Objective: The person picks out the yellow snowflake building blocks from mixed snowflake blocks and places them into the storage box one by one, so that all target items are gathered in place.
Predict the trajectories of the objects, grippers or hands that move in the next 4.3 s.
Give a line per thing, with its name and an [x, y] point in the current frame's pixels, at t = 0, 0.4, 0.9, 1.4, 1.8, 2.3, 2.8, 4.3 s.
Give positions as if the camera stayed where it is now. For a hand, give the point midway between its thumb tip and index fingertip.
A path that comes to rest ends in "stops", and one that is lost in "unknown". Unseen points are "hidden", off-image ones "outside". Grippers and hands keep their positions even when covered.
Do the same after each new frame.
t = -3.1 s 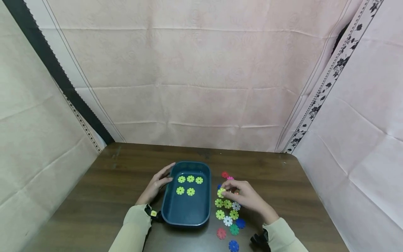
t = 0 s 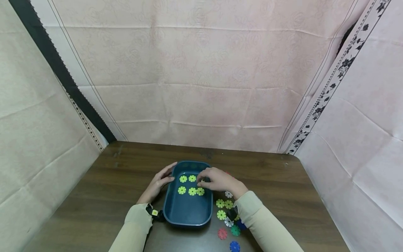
right hand: [196, 184] [204, 179] [219, 185] [223, 197] [222, 198] [220, 200] stops

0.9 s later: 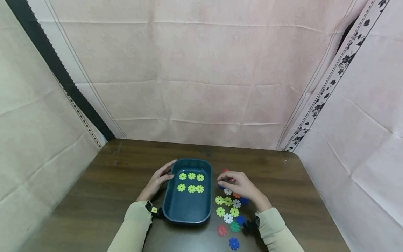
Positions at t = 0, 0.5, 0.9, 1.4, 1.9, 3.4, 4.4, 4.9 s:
yellow snowflake block: [219, 200] [219, 200] [219, 200] [219, 200] [219, 200] [220, 198] [221, 195] [220, 190]
right hand: [218, 183] [222, 194] [221, 196] [219, 198] [218, 199] [219, 199] [221, 195] [219, 189]

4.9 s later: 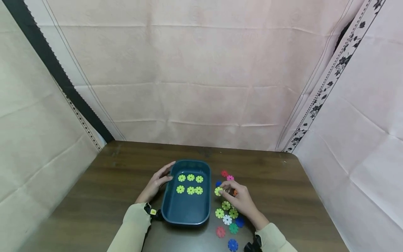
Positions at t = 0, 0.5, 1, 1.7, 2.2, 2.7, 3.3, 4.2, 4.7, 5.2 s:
yellow snowflake block: [219, 191] [183, 194] [178, 196] stops
right hand: [218, 190] [181, 192] [178, 193] [175, 194] [185, 182] [217, 183] [229, 201] [227, 204] stops

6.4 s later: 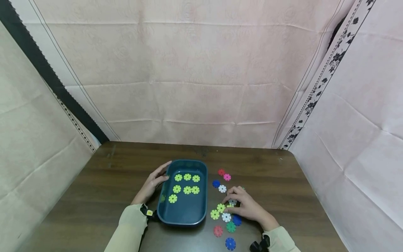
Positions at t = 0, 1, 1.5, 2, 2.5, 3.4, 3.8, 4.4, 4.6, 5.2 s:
yellow snowflake block: [221, 208] [221, 209] [221, 209] [219, 208] [219, 207] [190, 198] [185, 202] stops
right hand: [222, 208] [226, 204] [223, 207] [218, 209] [221, 206] [187, 195] [181, 200] [180, 198] [181, 195] [194, 191]

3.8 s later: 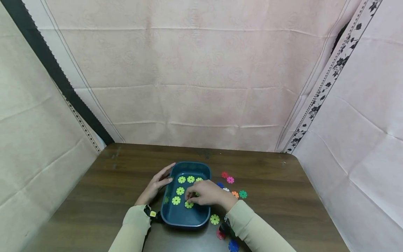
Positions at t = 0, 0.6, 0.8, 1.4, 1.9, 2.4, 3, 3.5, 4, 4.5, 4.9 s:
right hand: [185, 201] [184, 199] [185, 196] [198, 193] [211, 191] [223, 194] [215, 215] [214, 219] [214, 219] [217, 213] [217, 213]

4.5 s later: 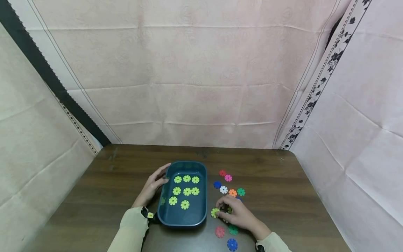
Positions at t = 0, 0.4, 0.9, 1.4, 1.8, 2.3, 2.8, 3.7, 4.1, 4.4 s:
yellow snowflake block: [215, 213] [216, 212] [215, 212] [215, 210] [216, 195] [197, 197] [197, 202] stops
right hand: [215, 212] [215, 211] [215, 211] [216, 208] [217, 194] [194, 195] [191, 198] [192, 190] [195, 190] [202, 188]

